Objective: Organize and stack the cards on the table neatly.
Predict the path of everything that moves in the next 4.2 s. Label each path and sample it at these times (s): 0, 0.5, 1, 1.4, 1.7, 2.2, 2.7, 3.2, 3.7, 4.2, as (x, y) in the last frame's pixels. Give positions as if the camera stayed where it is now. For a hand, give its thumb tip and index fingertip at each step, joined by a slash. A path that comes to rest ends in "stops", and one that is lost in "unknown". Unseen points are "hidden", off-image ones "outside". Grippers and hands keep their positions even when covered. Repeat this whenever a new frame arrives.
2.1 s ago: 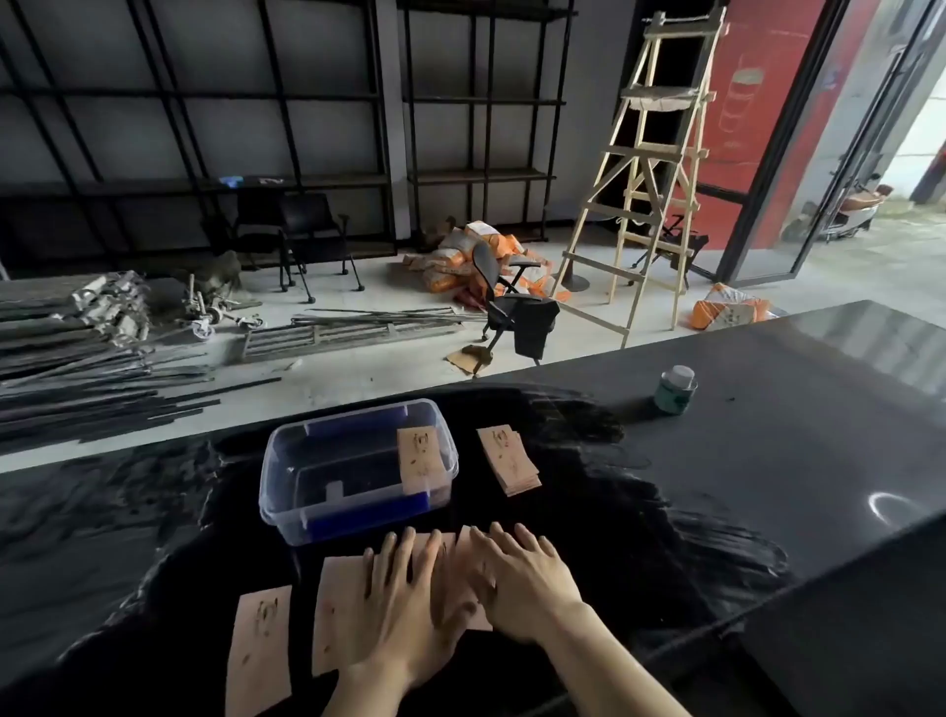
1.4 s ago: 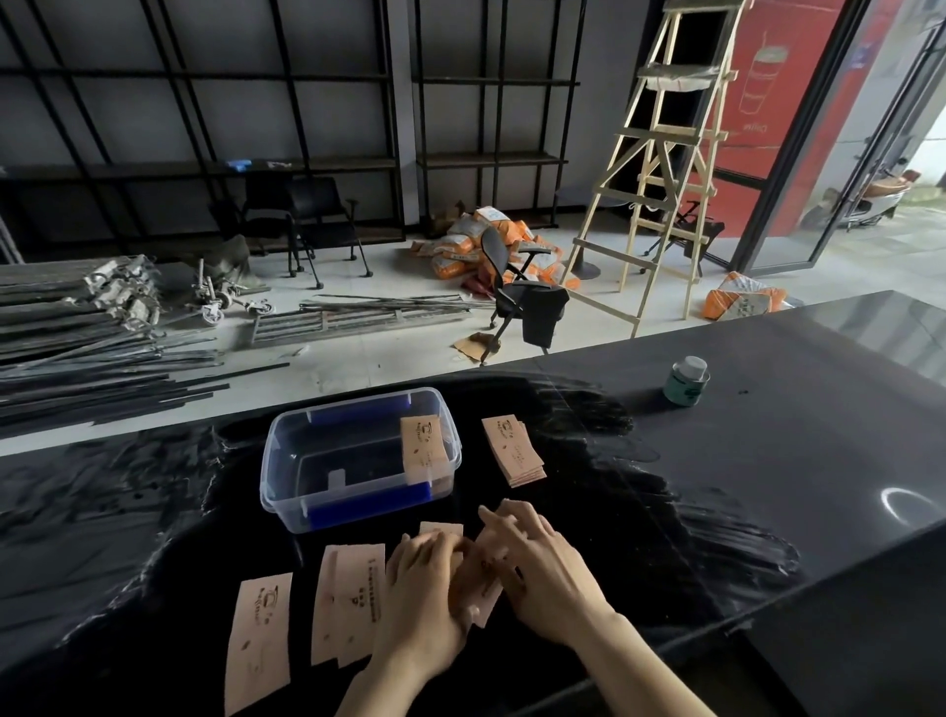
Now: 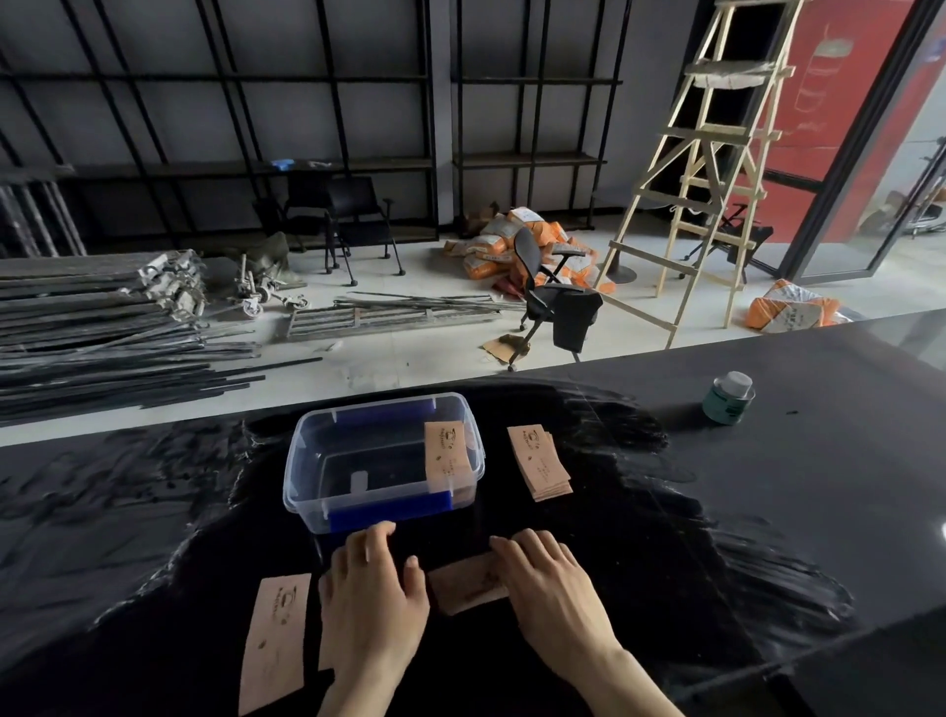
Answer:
gathered stack of tan cards: (473, 581) (463, 577) (482, 567) (460, 576) (456, 572) (447, 569) (372, 585) (368, 580) (365, 582) (441, 523)
tan printed card: (275, 642) (275, 642) (275, 642) (275, 642) (275, 642) (275, 642) (280, 611) hidden hidden hidden
tan printed card: (325, 628) (325, 628) (325, 628) (381, 571) (391, 545) hidden hidden hidden hidden hidden
left hand: (423, 559)/(397, 525) (398, 599)/(379, 524) (481, 556)/(494, 521) (394, 572)/(377, 526) (385, 547)/(396, 521) (406, 531)/(408, 521) (311, 601)/(260, 565) (351, 570)/(369, 532) (367, 589)/(370, 548) (439, 539)/(434, 520)
right hand: (507, 590)/(492, 543) (492, 592)/(481, 541) (495, 569)/(493, 500) (492, 585)/(484, 536) (489, 582)/(484, 535) (473, 588)/(462, 533) (412, 596)/(390, 540) (372, 580)/(369, 504) (376, 587)/(368, 533) (447, 537)/(467, 511)

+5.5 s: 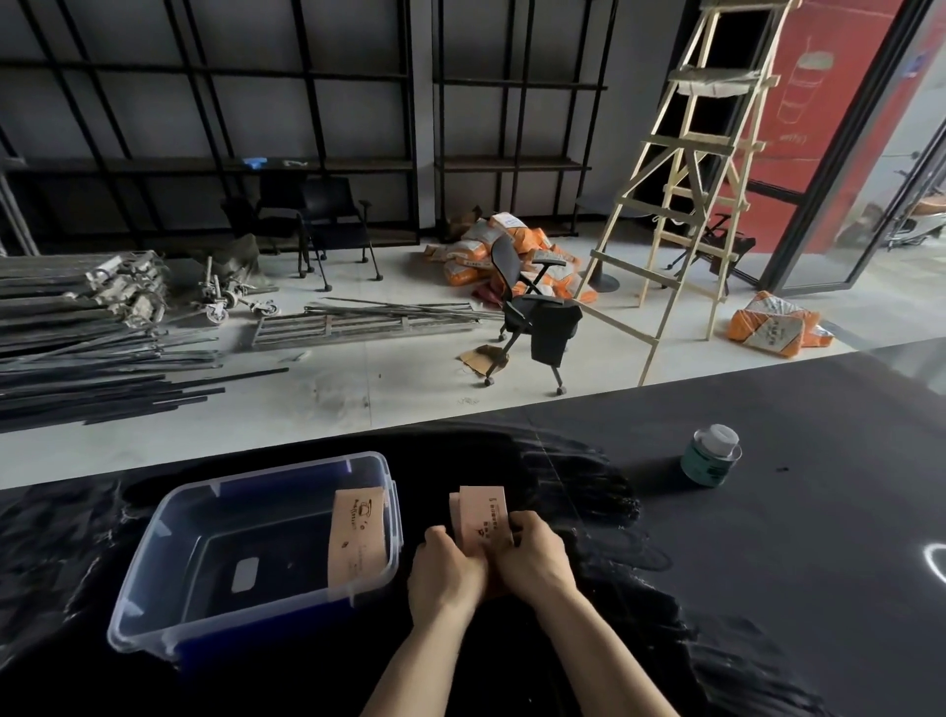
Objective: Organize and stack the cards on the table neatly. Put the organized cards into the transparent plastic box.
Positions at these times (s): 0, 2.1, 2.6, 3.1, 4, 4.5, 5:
gathered stack of tan cards: (480, 525) (290, 687) (266, 711) outside outside outside outside
left hand: (479, 538)/(447, 537) (251, 676)/(265, 668) unknown

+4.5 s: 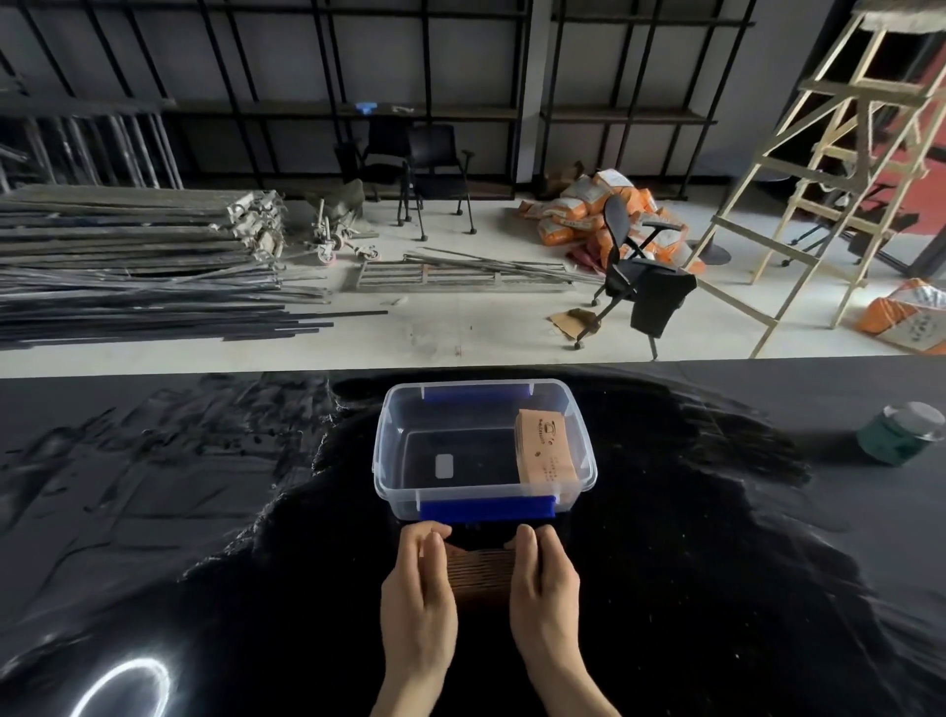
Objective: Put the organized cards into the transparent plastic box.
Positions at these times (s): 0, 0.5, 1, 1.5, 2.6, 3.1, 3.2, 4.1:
gathered stack of tan cards: (479, 574) (485, 577) (480, 515) (463, 497) (476, 462) (495, 488) (500, 497) (502, 501)
left hand: (437, 535)/(455, 537) (472, 596)/(499, 539) (488, 534)/(472, 505) (460, 497)/(448, 476) (477, 448)/(460, 452) (499, 480)/(461, 474) (503, 485)/(460, 480) (520, 509)/(496, 441)
right hand: (524, 530)/(510, 556) (523, 528)/(509, 557) (497, 525)/(505, 475) (484, 487)/(491, 453) (625, 485)/(642, 442) (617, 517)/(636, 473) stops

